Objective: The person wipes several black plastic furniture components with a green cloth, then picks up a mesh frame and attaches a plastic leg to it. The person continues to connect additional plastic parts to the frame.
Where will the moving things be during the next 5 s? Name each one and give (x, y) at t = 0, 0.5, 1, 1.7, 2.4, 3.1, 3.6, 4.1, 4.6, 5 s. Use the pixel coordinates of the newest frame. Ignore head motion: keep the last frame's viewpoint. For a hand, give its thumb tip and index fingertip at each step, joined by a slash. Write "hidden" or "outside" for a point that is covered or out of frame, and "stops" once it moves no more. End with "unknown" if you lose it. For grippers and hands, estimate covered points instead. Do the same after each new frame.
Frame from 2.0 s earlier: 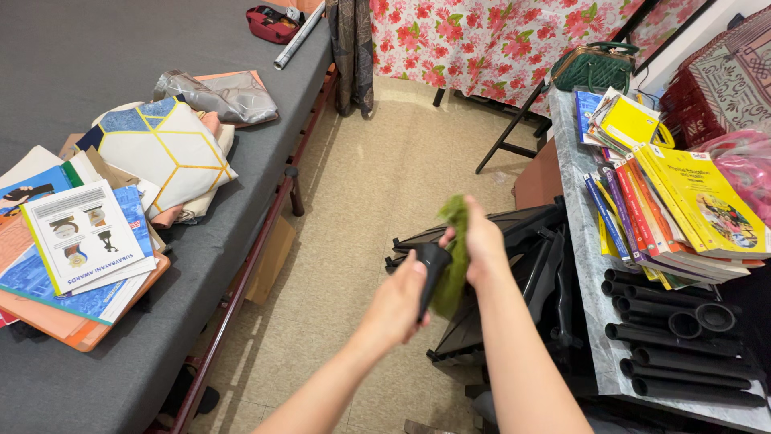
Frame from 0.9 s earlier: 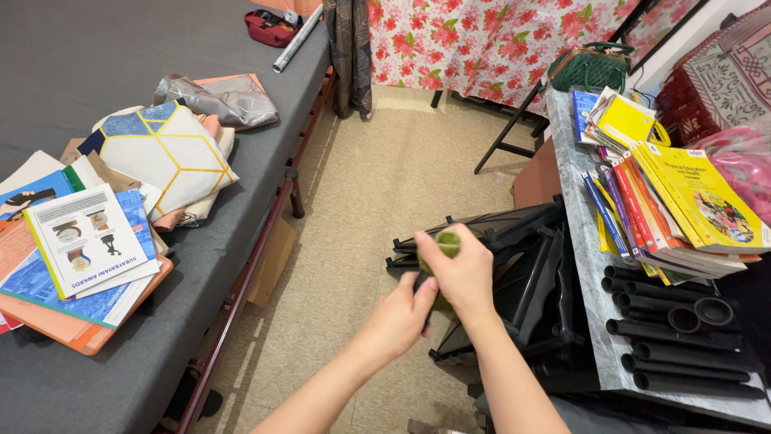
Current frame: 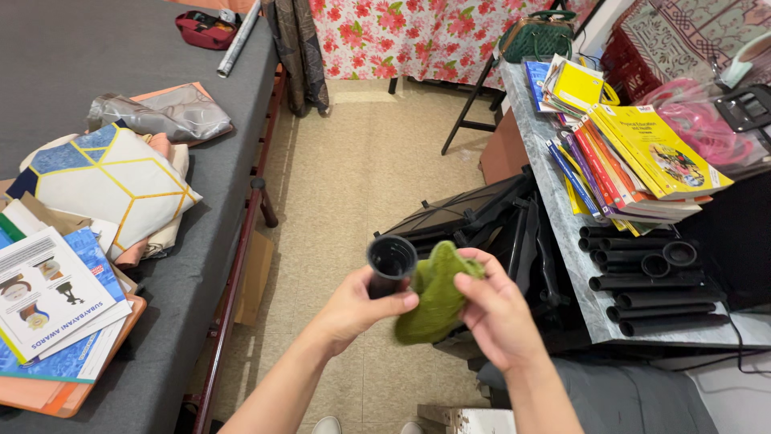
green cloth: (434, 295) (418, 301) (434, 306) (396, 334) (548, 353) (688, 403) (655, 422) (666, 397) (671, 414) outside
short flared black plastic leg: (389, 265) (402, 271) (410, 283) (399, 258) (547, 291) (660, 313) (698, 295) (729, 280) stops
left hand: (413, 302)/(412, 278) (413, 295)/(411, 271) (409, 269)/(394, 266) (391, 214)/(389, 217) (552, 276)/(544, 266) (666, 325)/(637, 303) (690, 294)/(677, 269) (696, 331)/(706, 296) (671, 351)/(696, 315) (658, 382)/(698, 367)
right hand: (466, 280)/(461, 256) (438, 302)/(444, 294) (439, 279)/(440, 277) (416, 306)/(406, 266) (584, 329)/(582, 308) (709, 406)/(705, 394) (674, 427)/(675, 419) (689, 400)/(688, 393) (690, 414)/(686, 407) outside

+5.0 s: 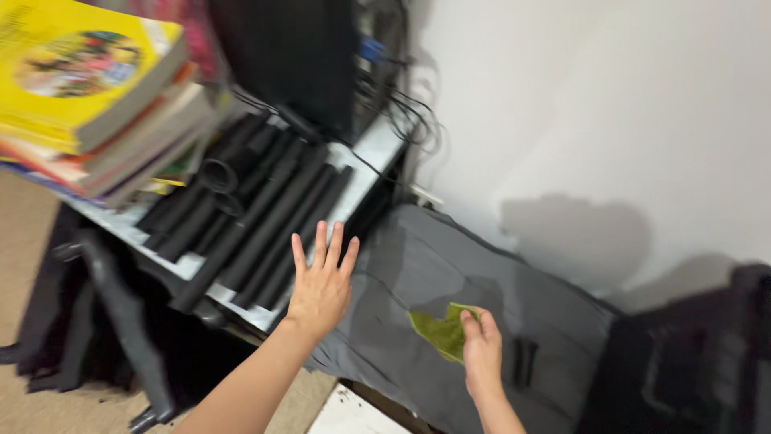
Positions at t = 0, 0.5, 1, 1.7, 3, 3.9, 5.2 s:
green cloth: (443, 332) (484, 407) (460, 393) outside outside outside outside
short flared black plastic leg: (524, 362) (526, 348) (451, 328) outside outside hidden outside
left hand: (344, 286)/(352, 238) (375, 342)/(390, 298) (368, 354)/(387, 311) outside outside outside outside
right hand: (467, 312)/(460, 310) (503, 367)/(512, 358) (450, 360)/(445, 347) (219, 426)/(231, 408) outside outside outside

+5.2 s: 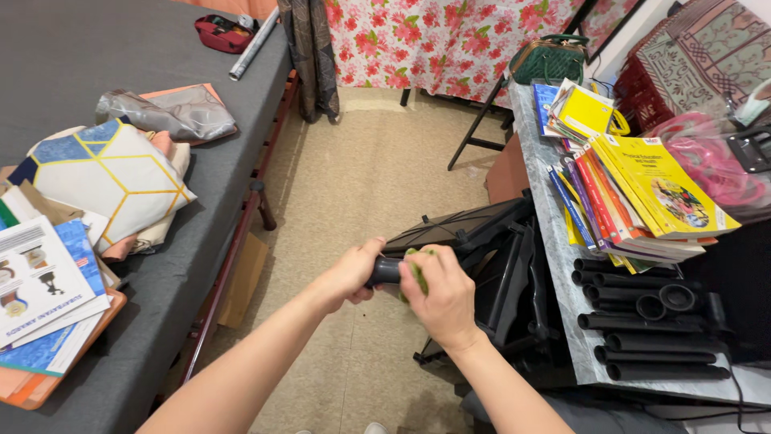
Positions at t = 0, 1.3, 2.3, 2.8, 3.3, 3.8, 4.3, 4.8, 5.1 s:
green cloth: (417, 272) (383, 280) (452, 262) (442, 295) (400, 280) (387, 273) (416, 285) (375, 290) (403, 241)
short flared black plastic leg: (388, 270) (370, 254) (337, 324) (404, 274) (348, 223) (380, 309) (401, 292) (370, 254) (384, 272)
left hand: (385, 235)/(387, 269) (367, 258)/(384, 251) (342, 293)/(353, 308) (418, 249)/(423, 244) (340, 181)/(366, 200) (381, 258)/(405, 262) (389, 258)/(402, 289) (347, 236)/(380, 255) (372, 245)/(400, 263)
right hand: (411, 266)/(420, 264) (385, 278)/(398, 243) (523, 214)/(503, 219) (456, 235)/(435, 243) (416, 306)/(409, 296) (385, 291)/(370, 266) (424, 219)/(411, 225) (373, 306)/(371, 280) (392, 258)/(393, 228)

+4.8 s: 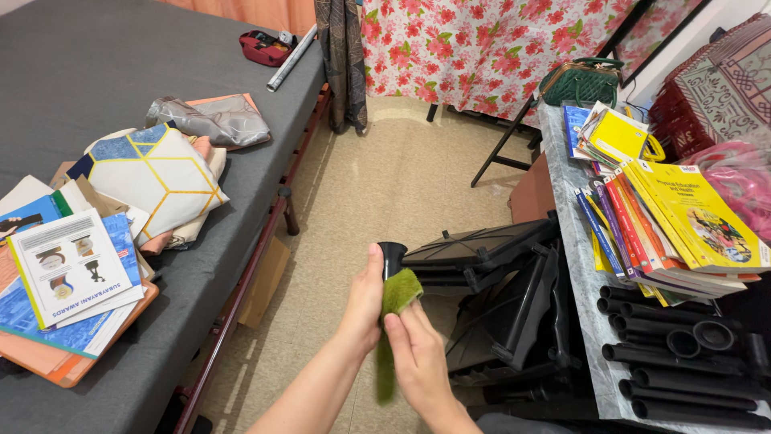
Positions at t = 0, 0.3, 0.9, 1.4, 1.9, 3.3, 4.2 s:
green cloth: (396, 301) (426, 255) (404, 302) (408, 261) (436, 301) (386, 316) (393, 357)
short flared black plastic leg: (392, 265) (405, 284) (385, 291) (388, 279) (389, 303) (380, 267) (387, 275)
left hand: (370, 246)/(401, 267) (395, 257)/(421, 277) (373, 255)/(393, 269) (386, 264)/(397, 255) (371, 267)/(403, 290) (361, 249)/(377, 239) (369, 257)/(394, 265)
right hand: (394, 318)/(393, 291) (415, 271)/(417, 242) (415, 286)/(407, 276) (393, 275)/(393, 252) (466, 242)/(443, 241) (385, 296)/(394, 289) (391, 282)/(399, 275)

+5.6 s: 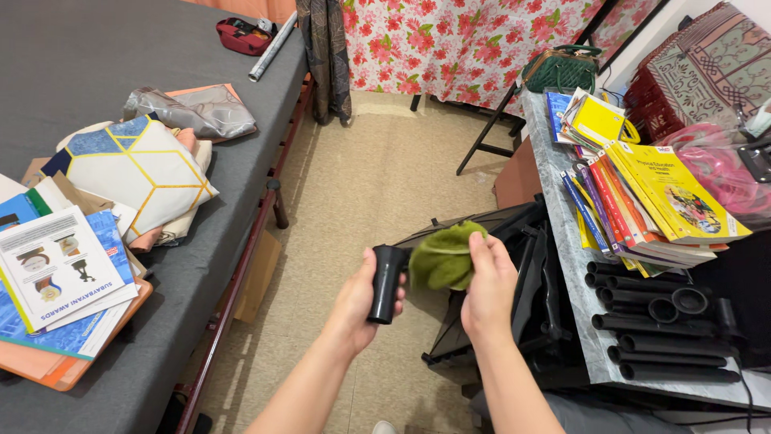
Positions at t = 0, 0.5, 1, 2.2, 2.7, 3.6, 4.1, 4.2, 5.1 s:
green cloth: (443, 257) (410, 336) (431, 318) (483, 286) (381, 274) (379, 334) (370, 317) (383, 314) (470, 314)
short flared black plastic leg: (385, 283) (400, 303) (400, 306) (362, 265) (355, 247) (389, 265) (369, 268) (378, 282) (470, 223)
left hand: (364, 250)/(396, 266) (400, 263)/(414, 291) (399, 277)/(420, 320) (368, 248)/(375, 274) (352, 237)/(346, 224) (383, 242)/(391, 235) (366, 244)/(380, 243) (374, 247)/(394, 255) (472, 203)/(474, 205)
right hand: (471, 239)/(459, 237) (417, 267)/(426, 261) (429, 282)/(446, 275) (569, 253)/(557, 254) (364, 290)/(370, 281) (394, 274)/(401, 266) (378, 283)/(381, 278) (396, 261)/(396, 255) (500, 276)/(495, 274)

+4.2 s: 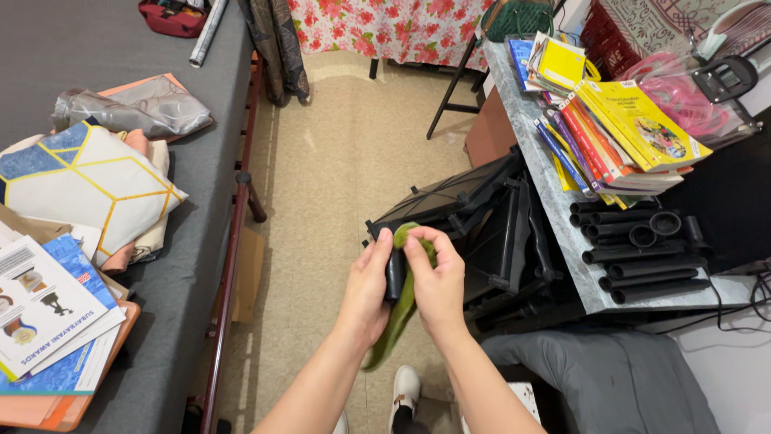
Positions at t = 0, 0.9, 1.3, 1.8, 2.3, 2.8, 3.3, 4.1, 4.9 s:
green cloth: (400, 295) (480, 282) (597, 290) (724, 252) (679, 243) stops
short flared black plastic leg: (393, 265) (472, 192) (552, 243) (559, 244) (546, 243) (522, 235) (495, 234) (495, 241) (478, 245)
black plastic mesh frame panel: (443, 199) (443, 199) (443, 199) (443, 199) (443, 199) (443, 199) (443, 199) (441, 189) (440, 175)
left hand: (384, 231)/(404, 236) (472, 172)/(473, 174) (571, 226)/(559, 226) (576, 247)/(561, 237) (560, 238)/(545, 233) (536, 239)/(526, 238) (483, 235)/(479, 238) (449, 228)/(452, 213) (432, 212)/(434, 197)
right hand: (408, 242)/(407, 236) (507, 240)/(501, 239) (619, 260)/(613, 258) (755, 221)/(767, 213) (661, 251)/(676, 247) (559, 237)/(561, 221) (493, 243)/(500, 230) (488, 247)/(498, 241) (470, 249)/(485, 241)

